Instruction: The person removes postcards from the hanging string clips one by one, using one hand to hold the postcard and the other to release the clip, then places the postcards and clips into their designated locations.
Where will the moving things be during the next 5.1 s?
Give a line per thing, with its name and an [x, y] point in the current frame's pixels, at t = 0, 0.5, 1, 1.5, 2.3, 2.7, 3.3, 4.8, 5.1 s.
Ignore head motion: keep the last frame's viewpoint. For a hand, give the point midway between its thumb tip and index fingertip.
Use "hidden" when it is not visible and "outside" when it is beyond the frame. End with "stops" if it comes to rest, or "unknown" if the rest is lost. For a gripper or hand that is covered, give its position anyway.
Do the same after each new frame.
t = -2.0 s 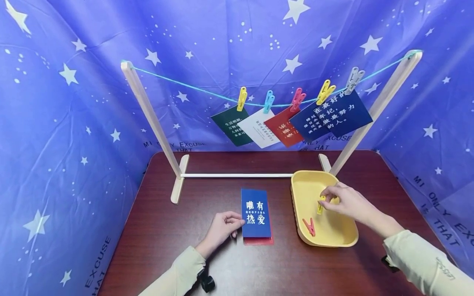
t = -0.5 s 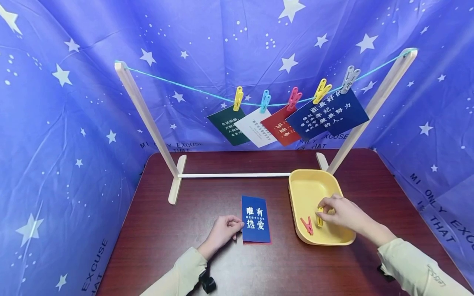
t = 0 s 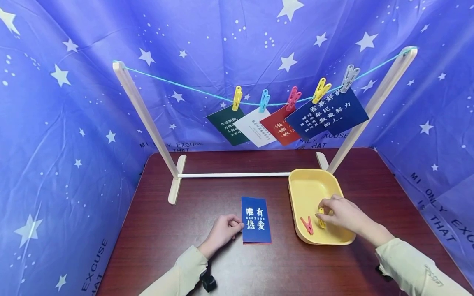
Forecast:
yellow clothespin: [321, 219] [323, 222] [320, 225] [320, 228] stops
left hand: [249, 227] [249, 226] [247, 228] [247, 227] [247, 227] [246, 225] [244, 220] [236, 189] [232, 176]
right hand: [325, 216] [326, 218] [325, 221] [325, 223] [326, 223] [326, 218] [321, 211] [288, 187] [283, 174]

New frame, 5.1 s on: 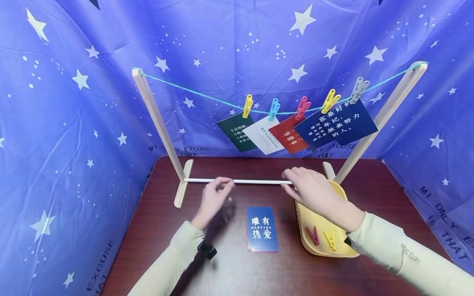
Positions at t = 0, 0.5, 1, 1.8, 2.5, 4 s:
left hand: [239, 182] [234, 157] [235, 144] [238, 138] [237, 142] [238, 145]
right hand: [290, 182] [277, 157] [264, 131] [252, 95] [254, 99] [261, 101]

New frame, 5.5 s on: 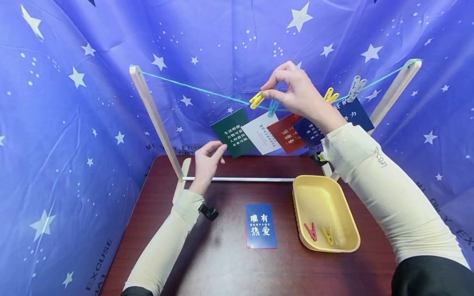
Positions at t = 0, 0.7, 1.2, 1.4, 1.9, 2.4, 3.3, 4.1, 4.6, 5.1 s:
green postcard: [234, 132] [229, 137] [228, 139] [228, 141] [232, 149] [236, 157] [249, 171] [257, 177] [260, 180] [261, 185]
yellow clothespin: [257, 100] [263, 108] [272, 115] [274, 118] [283, 129] [290, 141] [295, 154] [298, 161] [300, 164] [302, 169]
left hand: [231, 145] [226, 149] [224, 151] [224, 153] [228, 162] [232, 168] [244, 182] [250, 187] [254, 190] [254, 195]
right hand: [271, 92] [277, 100] [286, 108] [290, 112] [296, 125] [303, 138] [306, 152] [310, 159] [311, 163] [311, 167]

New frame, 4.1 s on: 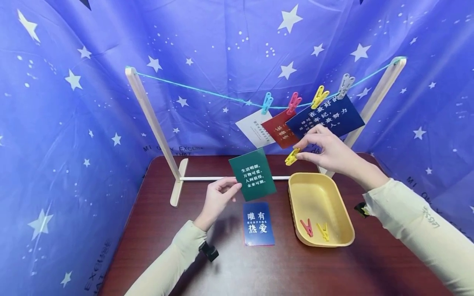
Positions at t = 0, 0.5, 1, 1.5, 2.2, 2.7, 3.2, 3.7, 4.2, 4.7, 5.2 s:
green postcard: [253, 174] [256, 177] [257, 182] [258, 187] [257, 193] [257, 196] [258, 204] [257, 211] [257, 215] [257, 219] [257, 222]
yellow clothespin: [292, 157] [294, 160] [296, 165] [297, 173] [303, 184] [302, 192] [303, 196] [302, 204] [303, 208] stops
left hand: [246, 184] [250, 187] [251, 192] [252, 195] [249, 199] [249, 202] [251, 207] [250, 214] [251, 217] [251, 221] [248, 225]
right hand: [303, 155] [304, 159] [304, 163] [305, 172] [310, 183] [307, 189] [307, 192] [306, 199] [306, 203] stops

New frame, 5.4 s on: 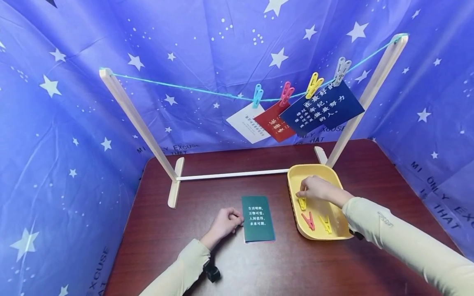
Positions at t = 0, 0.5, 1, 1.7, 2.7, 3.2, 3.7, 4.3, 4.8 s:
left hand: [249, 221] [248, 220] [246, 219] [241, 216] [241, 206] [243, 190] [244, 172] [247, 156] [247, 139]
right hand: [306, 197] [305, 196] [306, 198] [304, 195] [308, 190] [301, 176] [288, 166] [278, 142] [262, 114]

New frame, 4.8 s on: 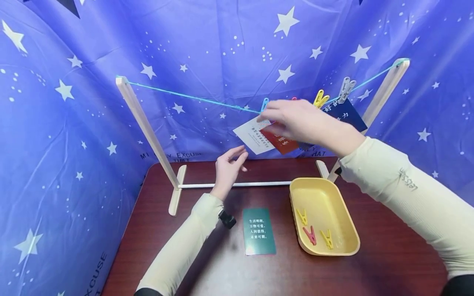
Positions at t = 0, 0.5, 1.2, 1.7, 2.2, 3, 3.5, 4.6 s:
white postcard: [253, 136] [253, 136] [254, 137] [254, 138] [254, 138] [253, 137] [250, 137] [245, 142]
light blue clothespin: [264, 105] [264, 105] [264, 110] [264, 112] [264, 112] [266, 110] [266, 104] [282, 111]
left hand: [252, 150] [257, 145] [256, 147] [256, 148] [255, 148] [255, 150] [251, 151] [242, 156]
right hand: [269, 127] [269, 102] [271, 103] [270, 105] [275, 104] [278, 102] [279, 97] [298, 103]

